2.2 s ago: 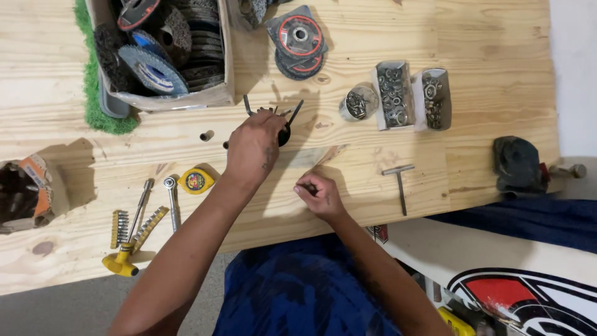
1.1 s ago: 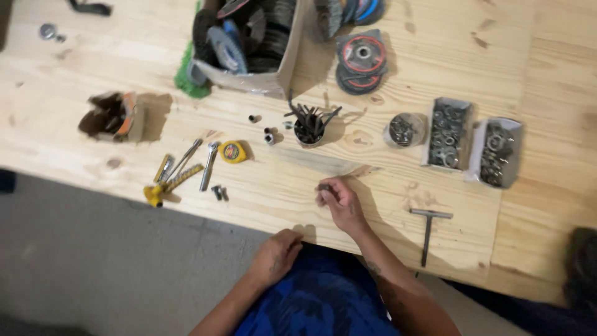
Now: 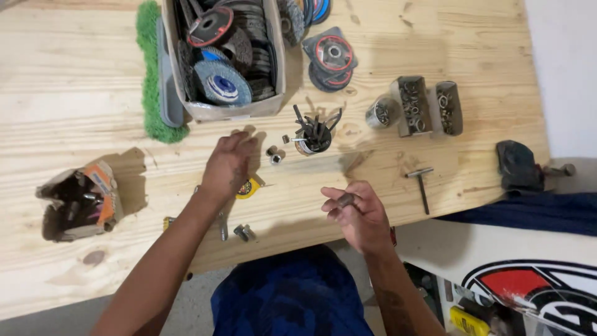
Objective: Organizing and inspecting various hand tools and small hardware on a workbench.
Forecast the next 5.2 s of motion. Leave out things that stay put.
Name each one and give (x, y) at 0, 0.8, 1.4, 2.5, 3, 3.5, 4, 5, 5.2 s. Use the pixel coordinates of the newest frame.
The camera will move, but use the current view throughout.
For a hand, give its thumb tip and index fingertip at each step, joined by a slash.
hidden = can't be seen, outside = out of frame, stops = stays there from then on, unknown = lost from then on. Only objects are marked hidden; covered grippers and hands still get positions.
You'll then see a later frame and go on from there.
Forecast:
bunch of metal sockets and bits: (344, 200) (304, 237) (281, 265) (341, 164) hidden hidden hidden (320, 190) (316, 192)
short dark socket: (271, 151) (271, 151) (271, 151) (271, 151) (270, 175) (268, 201) hidden hidden hidden
left hand: (249, 157)/(257, 143) (295, 266)/(285, 234) (264, 283)/(266, 268) (266, 144)/(266, 137) (279, 150)/(280, 149) (270, 178)/(271, 180) (289, 230)/(288, 231) (306, 172)/(303, 165) (315, 181)/(307, 159)
right hand: (345, 208)/(348, 191) (309, 246)/(320, 242) (284, 268)/(293, 250) (319, 159)/(335, 142) (317, 143)/(332, 131) (299, 154)/(296, 134) (301, 167)/(294, 168) (320, 165)/(298, 179) (310, 174)/(308, 187)

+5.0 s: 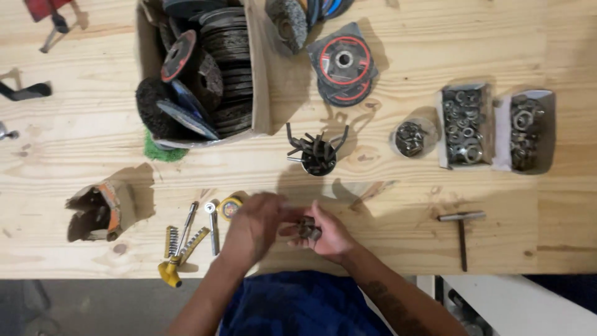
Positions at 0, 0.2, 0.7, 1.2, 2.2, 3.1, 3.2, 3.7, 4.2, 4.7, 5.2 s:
torn orange cardboard box: (101, 211) (101, 211) (101, 211) (101, 211) (107, 205) (106, 182) (113, 177) (87, 204) (128, 165) (150, 175) (117, 210)
bunch of metal sockets and bits: (307, 230) (304, 231) (301, 239) (260, 264) hidden hidden hidden hidden (125, 198) (137, 233) (90, 269)
left hand: (285, 213)/(285, 204) (282, 232)/(276, 206) (243, 290)/(244, 271) (127, 275)/(127, 269) (44, 216)/(46, 213) (62, 197)/(80, 190) (66, 196)/(77, 194) (18, 224)/(45, 213) (27, 247)/(24, 236) (89, 258)/(86, 236) (14, 267)/(1, 254)
right hand: (312, 202)/(287, 213) (302, 208)/(296, 223) (304, 221)/(292, 218) (251, 247)/(257, 257) (107, 207)/(131, 210) (71, 178)/(88, 173) (83, 171)/(103, 168) (39, 228)/(65, 218) (108, 182)/(115, 193) (127, 214)/(137, 231) (79, 212)/(65, 214)

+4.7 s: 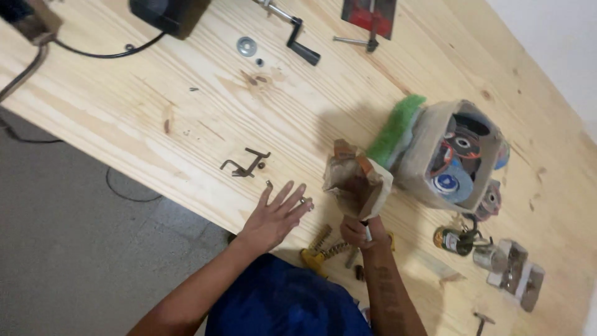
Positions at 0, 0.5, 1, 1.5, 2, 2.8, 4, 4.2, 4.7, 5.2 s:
torn orange cardboard box: (357, 182) (353, 200) (174, 98) (168, 116) stops
bunch of metal sockets and bits: (367, 231) (365, 247) (332, 222) hidden hidden (338, 274) hidden hidden hidden hidden
dark hex key: (257, 153) (257, 153) (257, 153) (264, 151) (323, 204) (324, 242) (479, 275) (493, 273) (486, 266) (466, 265)
pair of dark hex keys: (241, 168) (241, 168) (241, 168) (241, 168) (246, 169) (245, 171) (265, 192) (371, 224) (476, 275) (459, 290)
left hand: (301, 223)/(311, 203) (334, 214)/(339, 200) (192, 121)/(192, 116) (251, 172)/(253, 169) (233, 171)/(240, 161) (237, 170)/(234, 163) (261, 195)/(257, 189) (372, 231)/(361, 214) (474, 280)/(473, 272) (469, 296)/(467, 293)
right hand: (364, 210)/(365, 228) (379, 199)/(351, 188) (325, 198)/(320, 203) (270, 157)/(270, 153) (326, 211)/(324, 211) (335, 249)/(332, 253) (484, 283)/(475, 280) (500, 274)/(489, 275) (491, 265)/(486, 273) (478, 267)/(472, 268)

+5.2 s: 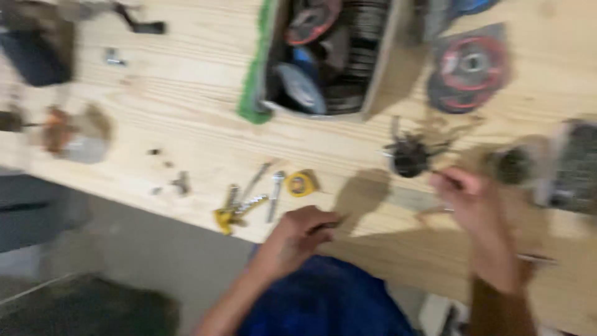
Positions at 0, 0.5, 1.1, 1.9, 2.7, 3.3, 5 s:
bunch of metal sockets and bits: hidden hidden (432, 198) (418, 183) (452, 184) (446, 179) (280, 256)
pair of dark hex keys: (325, 225) (356, 212) (407, 167) (392, 160) (423, 162) hidden hidden
left hand: (343, 230)/(349, 225) (352, 223)/(358, 211) (419, 173)/(411, 167) (396, 167)/(396, 159) (427, 160)/(429, 157) (404, 160)/(402, 166) (154, 185)/(163, 170)
right hand: (455, 176)/(453, 178) (427, 164)/(455, 183) (413, 189)/(417, 176) (423, 180)/(416, 170) (436, 173)/(441, 164) (433, 172)/(438, 164) (284, 251)/(273, 242)

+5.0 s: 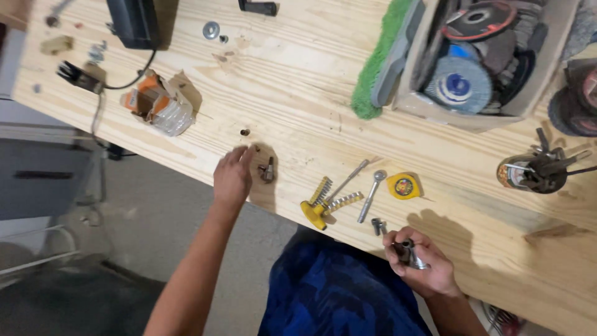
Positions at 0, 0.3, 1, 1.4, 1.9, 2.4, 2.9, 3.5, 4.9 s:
bunch of metal sockets and bits: (409, 255) (335, 235) (267, 207) (268, 217) (274, 225) (277, 225) (271, 230) (296, 239) outside
left hand: (246, 162)/(256, 148) (246, 150)/(247, 147) (242, 197)/(237, 196) (242, 181)/(248, 172) (260, 207)/(268, 198) (270, 183)/(273, 174) (242, 142)/(249, 131) (286, 228)/(299, 215) outside
right hand: (417, 250)/(400, 239) (329, 219)/(331, 222) (267, 190)/(259, 192) (265, 200)/(260, 203) (278, 201)/(263, 211) (284, 201)/(268, 207) (268, 213)/(261, 213) (305, 218)/(286, 217) outside

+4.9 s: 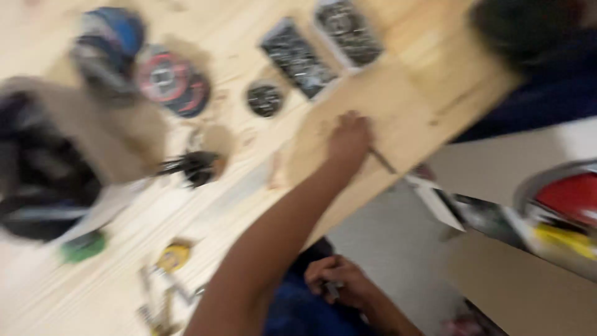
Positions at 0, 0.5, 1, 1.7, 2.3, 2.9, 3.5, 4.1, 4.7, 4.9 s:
metal T-handle wrench: (375, 154) (240, 159) (156, 166) (193, 170) (197, 184) (214, 154) stops
bunch of metal sockets and bits: (331, 288) (300, 269) (283, 244) (282, 238) (273, 206) (269, 199) (265, 200) (231, 247) outside outside
left hand: (366, 134)/(364, 129) (233, 169)/(235, 146) (163, 179)/(156, 171) (194, 180)/(183, 164) (176, 188)/(183, 183) (217, 169)/(206, 165) (187, 217)/(176, 204) (228, 276)/(222, 263) outside outside
right hand: (322, 276)/(311, 282) (289, 258)/(285, 268) (271, 237)/(270, 244) (272, 224)/(264, 235) (273, 186)/(250, 187) (268, 180)/(246, 182) (266, 179)/(243, 181) (239, 228)/(227, 230) (207, 313)/(200, 313) (221, 309)/(218, 314)

